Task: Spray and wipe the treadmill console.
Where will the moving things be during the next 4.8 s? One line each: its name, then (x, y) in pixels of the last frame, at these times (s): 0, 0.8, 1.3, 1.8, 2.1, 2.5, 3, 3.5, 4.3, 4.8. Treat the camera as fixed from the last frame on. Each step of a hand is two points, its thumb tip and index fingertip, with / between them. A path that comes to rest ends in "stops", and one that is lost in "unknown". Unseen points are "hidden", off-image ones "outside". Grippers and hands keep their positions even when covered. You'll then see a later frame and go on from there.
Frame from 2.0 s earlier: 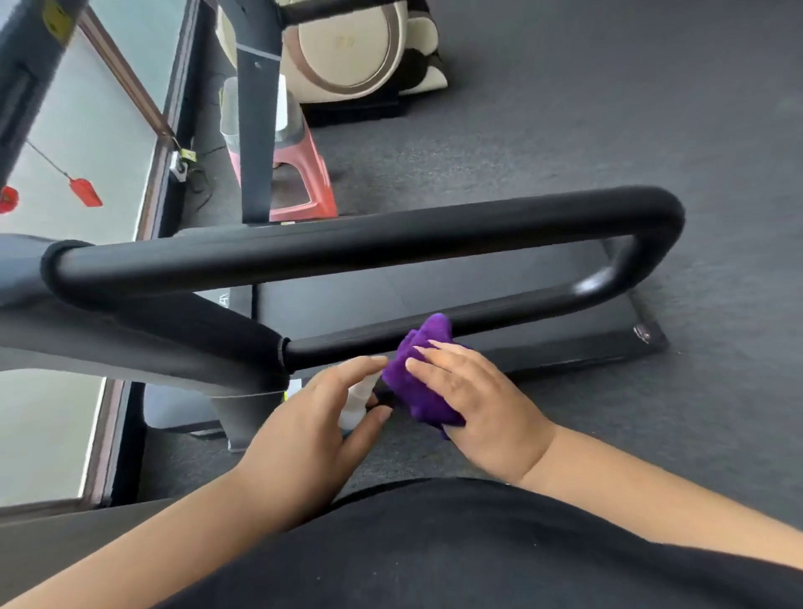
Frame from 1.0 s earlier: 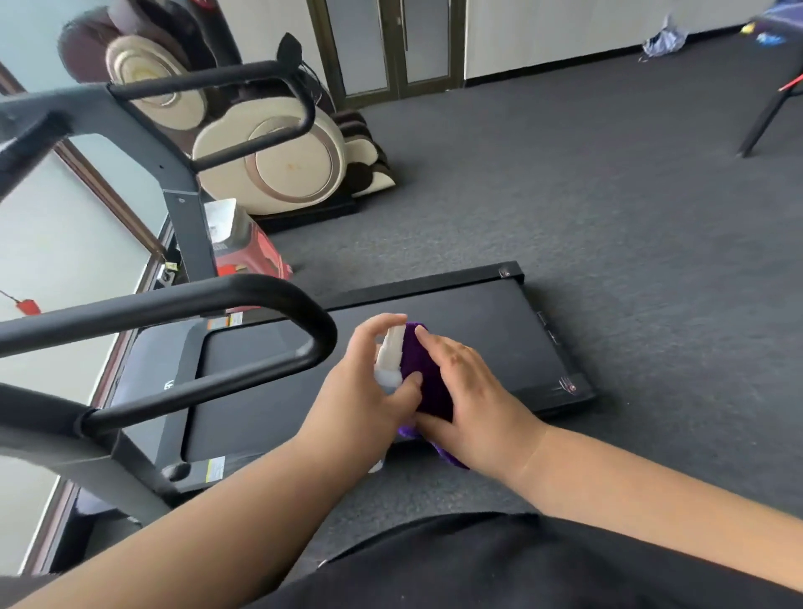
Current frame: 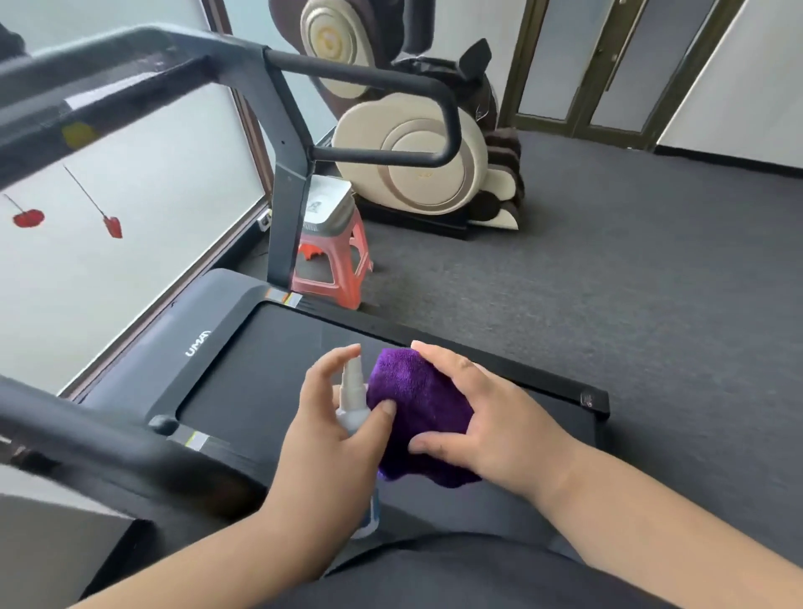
small white spray bottle: (353, 422) (374, 220) (374, 45) (162, 36) (48, 15) (5, 31) (16, 60) outside outside outside
purple cloth: (420, 414) (395, 223) (396, 65) (208, 47) (106, 30) (68, 32) (72, 81) (68, 91) outside outside
left hand: (394, 401)/(369, 351) (384, 219)/(363, 178) (388, 39)/(341, 10) (180, 36)/outside (79, 22)/outside (28, 31)/outside (24, 57)/outside outside outside outside
right hand: (408, 451)/(411, 343) (398, 227)/(369, 204) (398, 69)/(364, 42) (204, 46)/(166, 22) (105, 32)/(66, 7) (47, 21)/(19, 17) (75, 76)/(35, 60) (73, 96)/(50, 111) (5, 132)/outside outside

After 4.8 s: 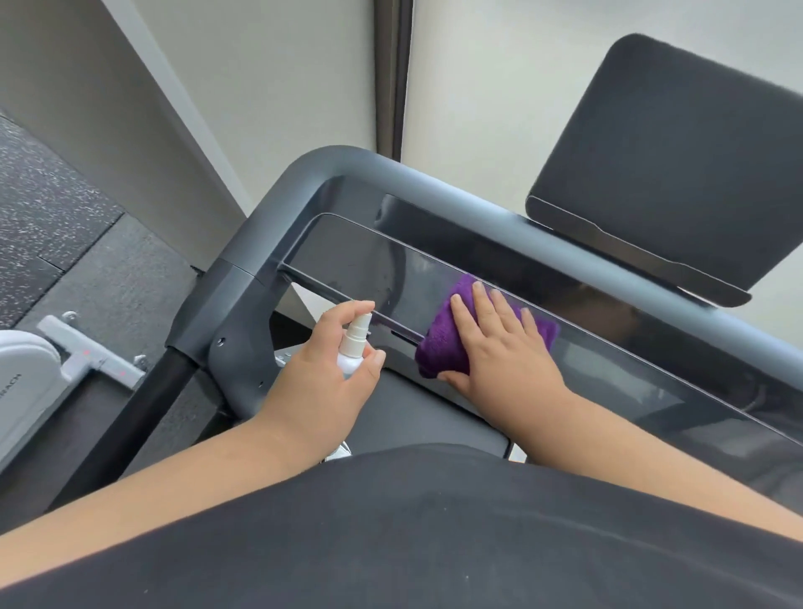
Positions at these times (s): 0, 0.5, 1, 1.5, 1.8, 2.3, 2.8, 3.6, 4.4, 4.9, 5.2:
small white spray bottle: (349, 363) (295, 358) (233, 352) (234, 340) (231, 344) (199, 345) (216, 337) (203, 330) (420, 363) (579, 441) (595, 466)
purple cloth: (477, 333) (389, 279) (364, 273) (389, 304) (338, 262) (354, 279) (370, 291) (345, 251) (502, 328) (683, 432) (666, 417)
left hand: (380, 351)/(379, 308) (328, 345)/(322, 303) (266, 338)/(253, 294) (265, 327)/(251, 283) (264, 330)/(248, 284) (236, 332)/(216, 287) (252, 330)/(241, 283) (244, 327)/(233, 280) (443, 373)/(471, 330) (593, 448)/(652, 424) (614, 471)/(655, 430)
right hand: (435, 371)/(458, 293) (343, 315)/(361, 243) (322, 305)/(337, 239) (355, 335)/(367, 273) (291, 295)/(307, 228) (312, 303)/(334, 242) (336, 317)/(358, 267) (273, 273)/(301, 216) (427, 336)/(459, 281) (625, 417)/(649, 369) (592, 409)/(612, 354)

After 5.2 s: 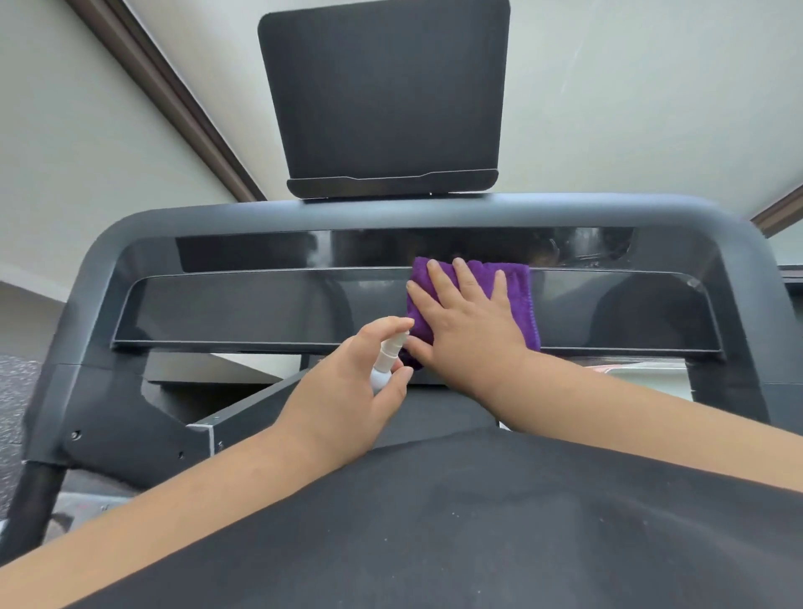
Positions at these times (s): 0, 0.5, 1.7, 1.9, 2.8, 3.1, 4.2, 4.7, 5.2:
small white spray bottle: (379, 378) (467, 370) (360, 365) (295, 356) (52, 408) (22, 400) (113, 318) (194, 293) (327, 293)
purple cloth: (472, 305) (578, 315) (473, 306) (422, 302) (177, 306) (180, 345) (167, 394) (228, 393) (347, 395)
left hand: (406, 373)/(409, 323) (491, 370)/(507, 319) (389, 360)/(393, 308) (324, 353)/(321, 301) (87, 394)/(64, 350) (65, 383)/(27, 342) (125, 315)/(118, 276) (196, 295)/(204, 260) (348, 298)/(357, 264)
right hand: (402, 331)/(413, 275) (516, 330)/(521, 276) (405, 329)/(425, 268) (351, 339)/(380, 265) (138, 356)/(124, 299) (162, 404)/(118, 367) (170, 420)/(143, 383) (218, 418)/(212, 376) (321, 432)/(338, 374)

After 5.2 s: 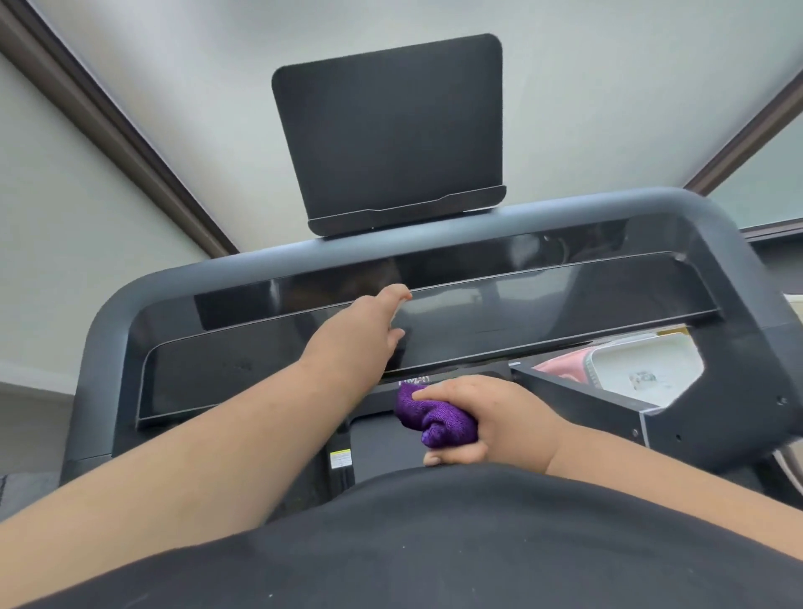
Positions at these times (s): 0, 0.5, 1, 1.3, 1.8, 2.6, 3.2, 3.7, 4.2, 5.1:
small white spray bottle: (380, 322) (514, 298) (640, 275) (603, 280) (559, 308) (539, 360) (530, 376) (526, 378) (480, 389) (325, 414)
purple cloth: (434, 416) (548, 410) (624, 401) (654, 368) (690, 258) (657, 278) (653, 280) (567, 293) (520, 309) (390, 321)
left hand: (399, 323)/(403, 290) (529, 301)/(538, 273) (638, 283)/(651, 257) (617, 282)/(627, 244) (575, 305)/(576, 262) (553, 355)/(553, 310) (541, 374)/(554, 327) (539, 371)/(541, 323) (495, 381)/(491, 334) (350, 405)/(338, 360)
right hand: (425, 457)/(412, 398) (542, 432)/(519, 390) (621, 423)/(588, 379) (657, 395)/(615, 348) (676, 271)/(670, 234) (622, 304)/(614, 263) (616, 307)/(608, 261) (527, 338)/(522, 274) (475, 345)/(466, 290) (338, 376)/(342, 304)

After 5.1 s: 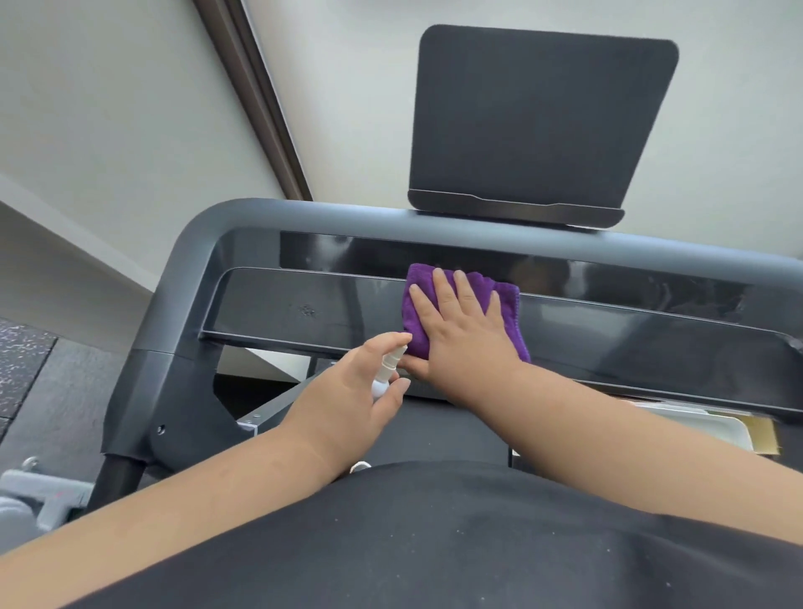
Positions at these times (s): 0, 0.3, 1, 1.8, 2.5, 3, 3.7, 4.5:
small white spray bottle: (380, 385) (315, 368) (234, 366) (193, 398) (173, 394) (169, 391) (157, 396) (183, 386)
purple cloth: (462, 314) (476, 327) (375, 317) (306, 319) (245, 296) (245, 307) (240, 323) (269, 294)
left hand: (405, 385)/(408, 338) (340, 367)/(342, 321) (262, 363)/(264, 314) (221, 386)/(215, 339) (205, 382)/(184, 338) (203, 379)/(178, 334) (187, 385)/(170, 340) (218, 376)/(199, 330)
right hand: (396, 351)/(417, 283) (417, 368)/(447, 293) (319, 368)/(350, 295) (267, 377)/(271, 308) (211, 350)/(216, 289) (213, 358)/(211, 299) (208, 370)/(205, 311) (210, 340)/(234, 275)

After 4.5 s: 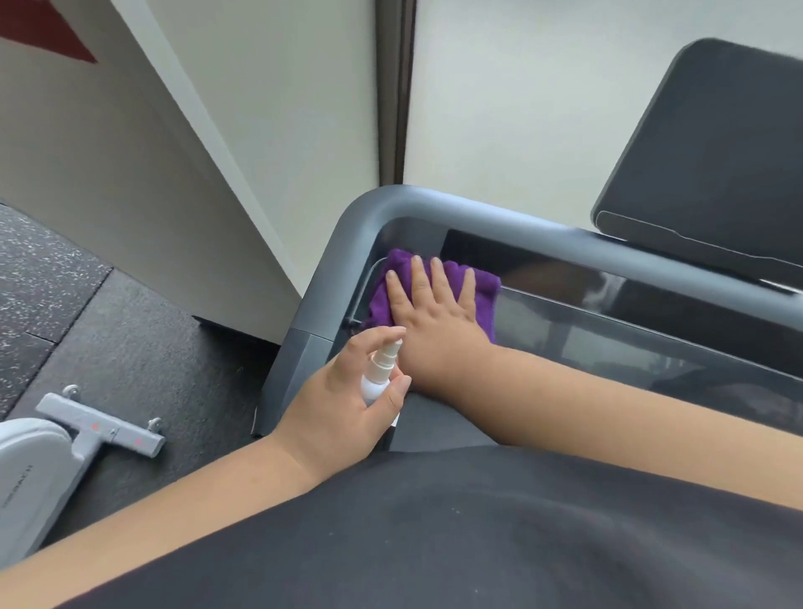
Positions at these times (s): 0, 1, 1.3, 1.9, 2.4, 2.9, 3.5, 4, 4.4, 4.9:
small white spray bottle: (374, 388) (475, 366) (502, 372) (583, 392) (764, 459) outside outside outside (668, 473) (459, 437)
purple cloth: (434, 295) (505, 309) (600, 358) (610, 350) (767, 409) outside outside outside (734, 400) (530, 339)
left hand: (405, 382)/(400, 332) (501, 370)/(518, 321) (526, 379)/(548, 333) (606, 403)/(632, 355) (780, 469)/outside outside outside outside (679, 466)/(724, 421) (490, 430)/(492, 371)
right hand: (371, 334)/(394, 267) (462, 342)/(461, 286) (553, 365)/(564, 313) (564, 357)/(567, 308) (721, 407)/(726, 353) outside outside outside (677, 404)/(687, 357) (481, 367)/(488, 322)

